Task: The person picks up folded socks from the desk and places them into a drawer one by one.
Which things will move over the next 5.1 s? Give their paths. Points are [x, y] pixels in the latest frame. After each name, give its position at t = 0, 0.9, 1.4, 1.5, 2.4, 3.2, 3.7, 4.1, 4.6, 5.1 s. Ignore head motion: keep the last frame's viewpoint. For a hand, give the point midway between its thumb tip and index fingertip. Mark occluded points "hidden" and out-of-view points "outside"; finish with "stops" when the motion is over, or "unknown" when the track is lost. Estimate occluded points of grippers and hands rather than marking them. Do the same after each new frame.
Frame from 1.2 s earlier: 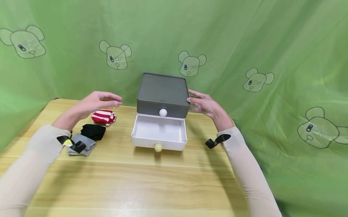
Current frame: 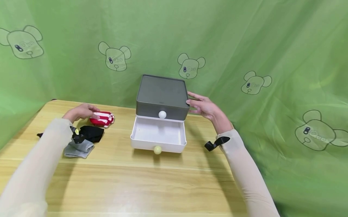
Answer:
red and white striped folded socks: [102, 119] [103, 118] [102, 110] [103, 109] [125, 112] [156, 129] [163, 129] [166, 131] [170, 133] [170, 133]
left hand: [108, 114] [108, 114] [106, 107] [107, 106] [130, 106] [160, 123] [165, 125] [169, 127] [171, 128] [172, 127]

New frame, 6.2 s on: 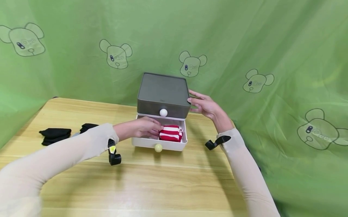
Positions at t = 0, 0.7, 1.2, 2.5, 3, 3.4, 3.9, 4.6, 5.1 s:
black folded socks: [89, 127] [89, 127] [89, 127] [89, 127] [89, 127] [95, 134] [97, 133] [100, 125] [105, 119]
left hand: [171, 128] [167, 124] [150, 108] [100, 120] [99, 126] [99, 129] [103, 127] [108, 118] [113, 114]

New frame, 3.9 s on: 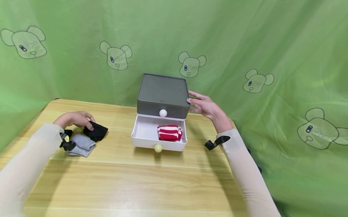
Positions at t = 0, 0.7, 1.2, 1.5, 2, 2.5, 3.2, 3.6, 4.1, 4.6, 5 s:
black folded socks: [96, 131] [99, 124] [104, 119] [106, 115] [124, 113] [139, 123] [145, 126] [146, 127] [146, 129] stops
left hand: [103, 127] [109, 119] [113, 114] [116, 110] [132, 110] [148, 116] [152, 120] [152, 120] [153, 123] [152, 120] [152, 120]

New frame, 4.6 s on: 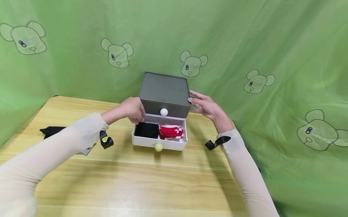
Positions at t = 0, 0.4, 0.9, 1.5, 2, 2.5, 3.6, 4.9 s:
white drawer with yellow knob: [159, 138] [159, 138] [159, 138] [159, 138] [159, 138] [160, 137] [161, 130] [161, 120]
left hand: [153, 119] [153, 119] [162, 121] [166, 154] [167, 150] [170, 149] [170, 138] [171, 126]

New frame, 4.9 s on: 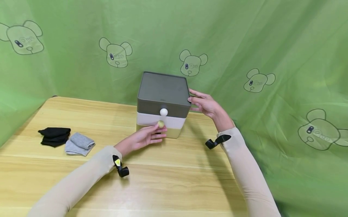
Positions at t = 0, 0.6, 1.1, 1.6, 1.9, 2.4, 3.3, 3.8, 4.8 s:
yellow drawer with gray knob: [167, 133] [167, 133] [167, 133] [167, 133] [159, 132] [159, 134] [158, 136] [158, 137] [158, 147]
left hand: [171, 126] [168, 127] [164, 135] [167, 133] [167, 133] [167, 136] [167, 139] [166, 142] [166, 158]

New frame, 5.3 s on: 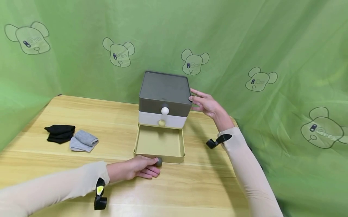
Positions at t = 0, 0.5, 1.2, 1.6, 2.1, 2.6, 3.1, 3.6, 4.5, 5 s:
gray folded socks: [84, 141] [84, 141] [84, 141] [84, 141] [84, 143] [88, 141] [104, 133] [140, 130] [169, 144] [171, 144]
left hand: [168, 161] [161, 165] [111, 129] [98, 135] [96, 139] [97, 137] [117, 129] [151, 126] [178, 139] [179, 140]

